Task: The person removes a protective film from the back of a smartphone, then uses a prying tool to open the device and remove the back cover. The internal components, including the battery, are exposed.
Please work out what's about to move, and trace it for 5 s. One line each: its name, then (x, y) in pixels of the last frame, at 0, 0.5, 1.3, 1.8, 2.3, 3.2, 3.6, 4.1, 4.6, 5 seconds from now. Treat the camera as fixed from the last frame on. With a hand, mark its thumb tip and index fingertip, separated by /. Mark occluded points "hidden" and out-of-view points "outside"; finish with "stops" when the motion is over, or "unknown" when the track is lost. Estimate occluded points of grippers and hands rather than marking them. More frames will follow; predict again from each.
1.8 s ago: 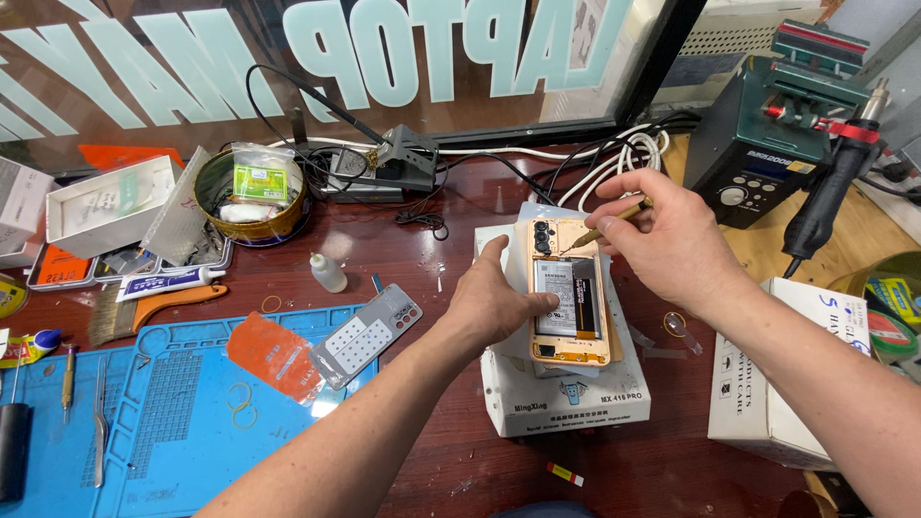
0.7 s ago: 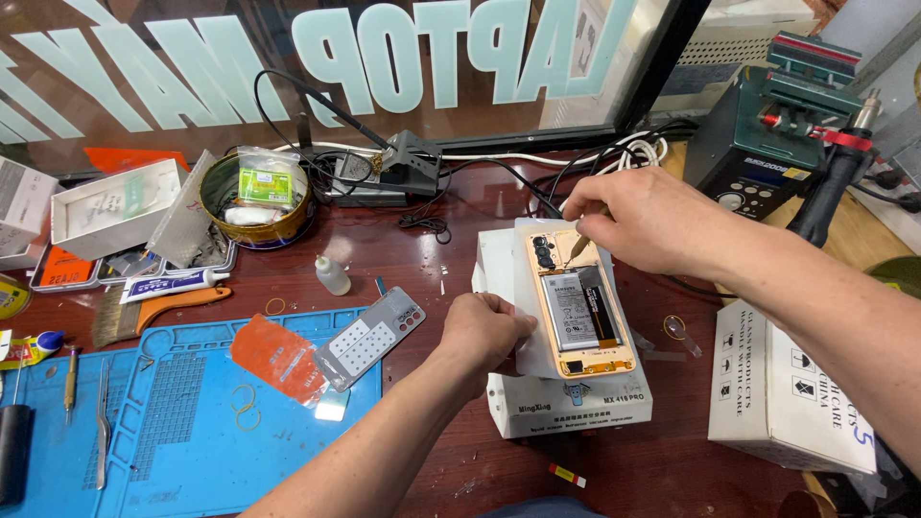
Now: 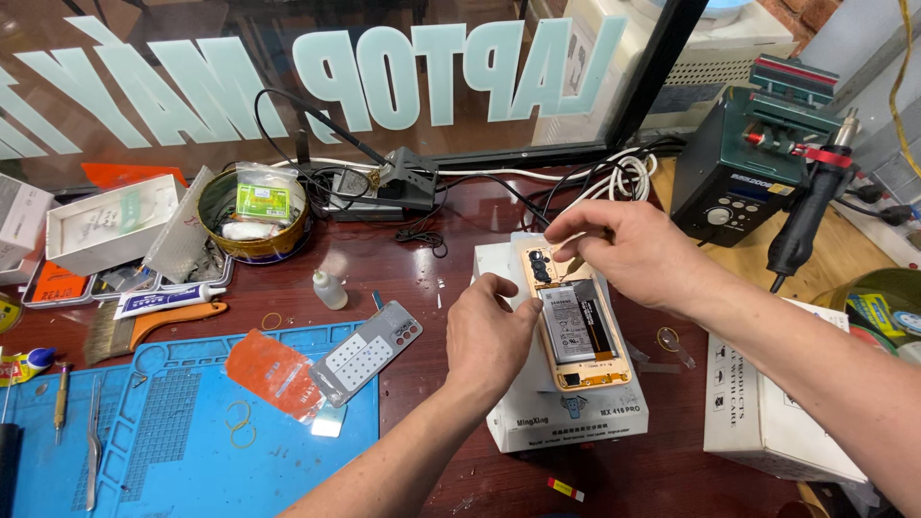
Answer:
brass precision screwdriver: (581, 255) (585, 249) (600, 241) (655, 248) (626, 234) (598, 230) (588, 226) (590, 220) (594, 214) (599, 219)
left hand: (538, 307)/(511, 298) (545, 315)/(530, 310) (551, 288)/(543, 284) (548, 283)/(555, 282) (533, 253)/(525, 252) (485, 251)/(488, 256) (489, 271)/(490, 267) (491, 277)/(499, 265) (510, 243)/(505, 236) (559, 256)/(554, 235)
right hand: (584, 248)/(550, 236) (579, 252)/(551, 237) (594, 234)/(578, 218) (642, 239)/(636, 219) (625, 223)/(620, 204) (600, 218)/(589, 207) (578, 212)/(562, 206) (577, 200)/(562, 194) (588, 208)/(566, 195) (596, 204)/(574, 193)

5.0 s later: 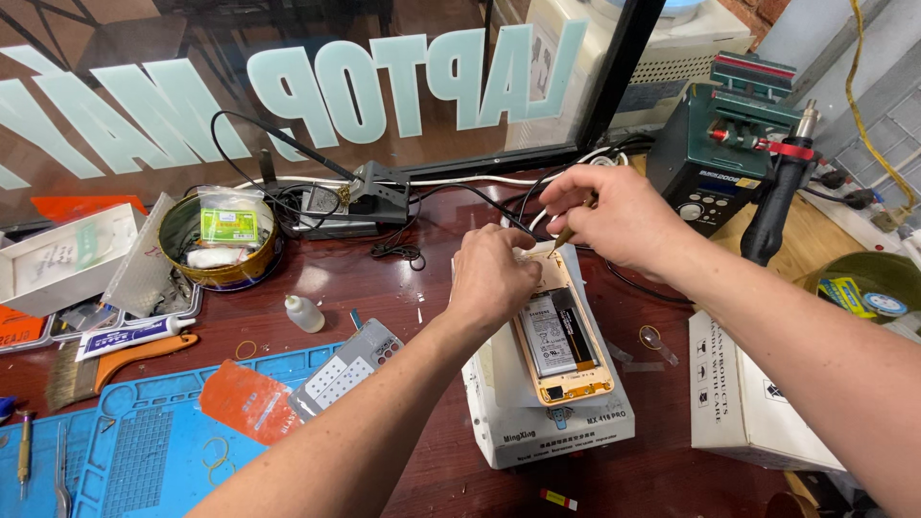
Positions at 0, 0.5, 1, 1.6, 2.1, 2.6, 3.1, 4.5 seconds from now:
brass precision screwdriver: (571, 227) (588, 232) (616, 230) (653, 237) (630, 237) (602, 230) (593, 232) (570, 220)
left hand: (534, 266)/(528, 244) (532, 261)/(535, 249) (547, 249)/(565, 219) (548, 262)/(565, 221) (470, 274)/(463, 245) (469, 273)/(467, 252) (486, 271)/(479, 238) (542, 291)/(544, 271)
right hand: (566, 212)/(544, 202) (584, 214)/(566, 201) (615, 215)/(604, 198) (652, 222)/(642, 201) (625, 224)/(617, 206) (601, 216)/(588, 200) (596, 216)/(579, 200) (560, 217)/(543, 209)

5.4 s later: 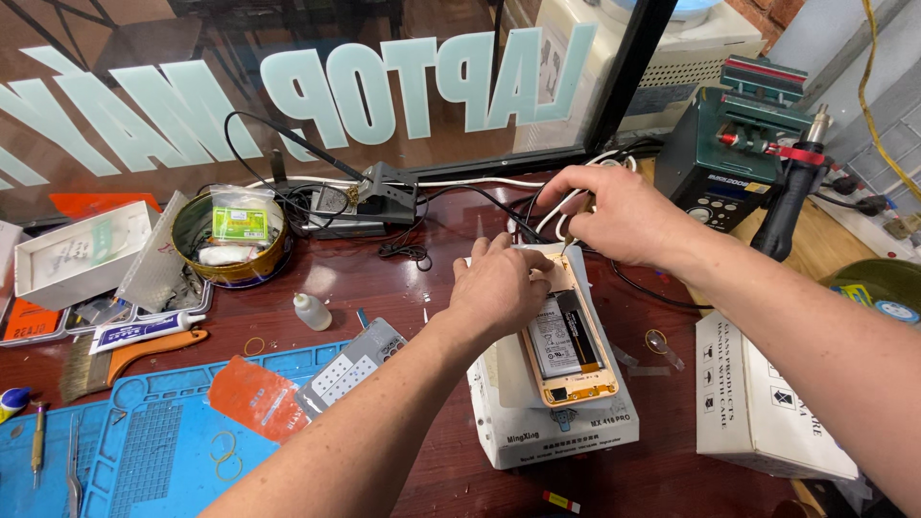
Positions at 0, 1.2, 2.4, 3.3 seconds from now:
brass precision screwdriver: (578, 229) (599, 216) (639, 246) (567, 256)
left hand: (537, 290)/(547, 270) (541, 277)/(546, 261) (467, 273)/(468, 273) (468, 291)/(466, 262)
right hand: (570, 214)/(548, 207) (586, 208)/(574, 191) (632, 231)/(623, 215) (568, 243)/(549, 228)

